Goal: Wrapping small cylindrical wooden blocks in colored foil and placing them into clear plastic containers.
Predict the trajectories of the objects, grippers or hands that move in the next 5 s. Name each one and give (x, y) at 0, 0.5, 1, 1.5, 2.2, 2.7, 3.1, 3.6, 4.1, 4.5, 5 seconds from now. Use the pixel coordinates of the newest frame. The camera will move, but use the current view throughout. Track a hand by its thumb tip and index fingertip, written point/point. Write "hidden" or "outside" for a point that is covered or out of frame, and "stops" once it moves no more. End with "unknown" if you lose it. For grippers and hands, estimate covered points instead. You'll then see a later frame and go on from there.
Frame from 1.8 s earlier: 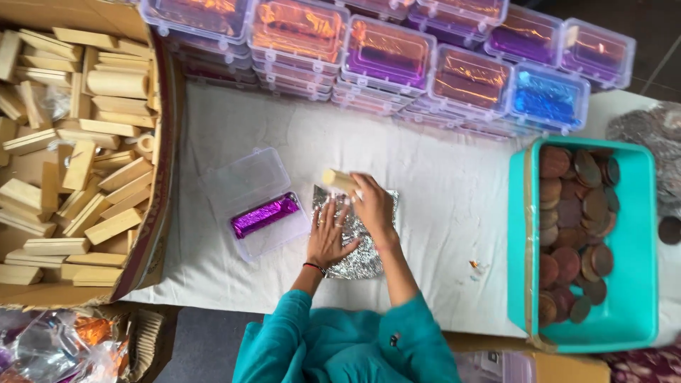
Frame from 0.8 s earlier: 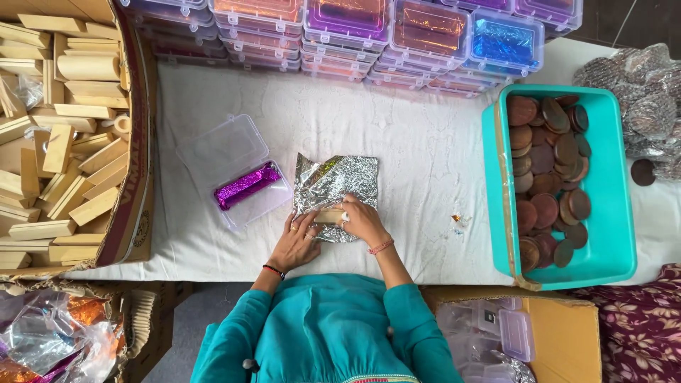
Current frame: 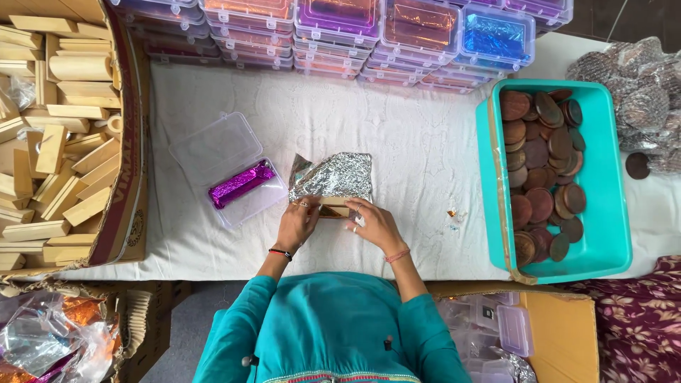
orange and silver foil wrapper: (331, 184) (335, 186) (336, 186) (332, 185) (331, 186) (329, 183) (328, 183) (323, 188) (324, 190) (324, 199) (333, 206)
left hand: (318, 210)/(318, 200) (315, 202)/(313, 199) (314, 201)/(312, 198) (306, 202)/(305, 195) (323, 217)/(329, 195) (323, 213)/(330, 194) (322, 214)/(330, 193) (322, 213)/(328, 193) (323, 213)/(328, 199) (325, 213)/(326, 203) (316, 200)/(308, 168)
right hand: (344, 226)/(346, 204) (355, 203)/(357, 200) (351, 209)/(349, 202) (336, 214)/(332, 194) (349, 216)/(340, 195) (363, 196)/(364, 196) (366, 178)/(367, 171) (342, 173)/(340, 164) (340, 196)/(345, 189) (342, 217)/(345, 205) (346, 221)/(343, 211)

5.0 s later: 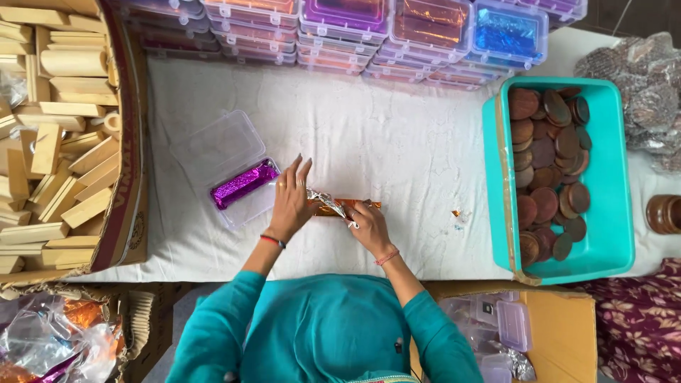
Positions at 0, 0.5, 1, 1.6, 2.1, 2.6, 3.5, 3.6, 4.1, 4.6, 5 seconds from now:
orange and silver foil wrapper: (336, 206) (337, 214) (337, 215) (337, 215) (345, 219) (343, 211) (345, 200) (345, 199) (343, 201) (339, 207) (337, 209)
left hand: (318, 200)/(311, 169) (313, 230)/(316, 213) (318, 226)/(318, 221) (323, 227)/(323, 223) (327, 221)/(326, 219) (328, 217)/(327, 210) (330, 217)/(330, 194) (328, 215)/(329, 192) (325, 214)/(327, 199) (299, 200)/(301, 193) (298, 208)/(297, 203)

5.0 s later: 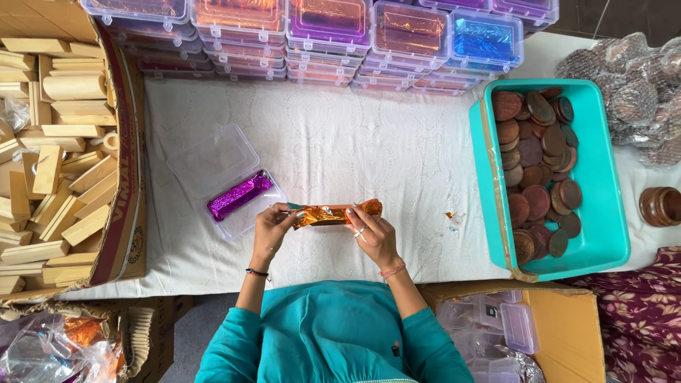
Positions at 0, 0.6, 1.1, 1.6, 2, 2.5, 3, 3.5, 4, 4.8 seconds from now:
orange and silver foil wrapper: (334, 214) (308, 241) (312, 240) (324, 244) (319, 242) (323, 242) (301, 250) (320, 235) (314, 220) (281, 203)
left hand: (297, 215)/(295, 210) (310, 237)/(319, 239) (321, 251)/(320, 225) (331, 259)/(328, 225) (325, 257)/(325, 226) (327, 258)/(333, 228) (302, 269)/(319, 243) (329, 250)/(326, 222) (329, 232)/(327, 218) (299, 202)/(296, 198)
right hand: (348, 225)/(348, 210) (334, 239)/(321, 232) (347, 213)/(348, 202) (345, 213)/(342, 222) (384, 200)/(373, 213) (379, 207)/(373, 218) (413, 206)/(410, 212) (346, 216)/(343, 222) (359, 193)/(345, 198) (327, 221)/(327, 223)

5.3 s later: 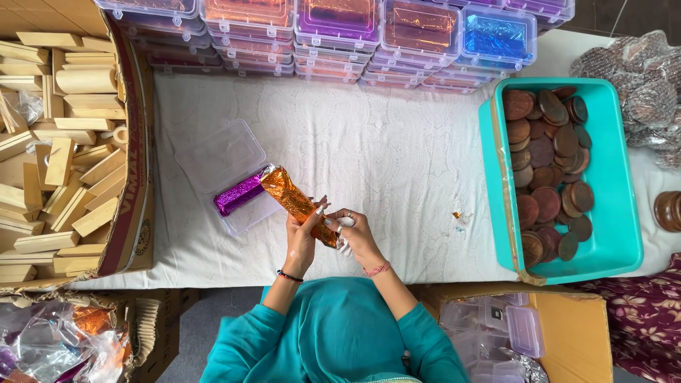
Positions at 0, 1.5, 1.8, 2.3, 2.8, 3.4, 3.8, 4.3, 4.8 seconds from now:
orange and silver foil wrapper: (300, 206) (284, 204) (259, 177) (225, 194) (237, 192) (245, 191) stops
open clear plastic container: (233, 177) (233, 177) (218, 169) (218, 164) stops
left hand: (318, 211)/(313, 201) (211, 223)/(201, 216) (218, 215)/(192, 198) (213, 217)/(192, 196) (226, 206)/(222, 196) (229, 208)/(230, 198) stops
right hand: (329, 221)/(329, 222) (304, 210)/(299, 196) (266, 185)/(264, 180) (232, 201)/(221, 196) (250, 198)/(240, 192) (263, 218)/(251, 192) (259, 209)/(258, 181) (278, 209)/(270, 184) (274, 208)/(267, 192)

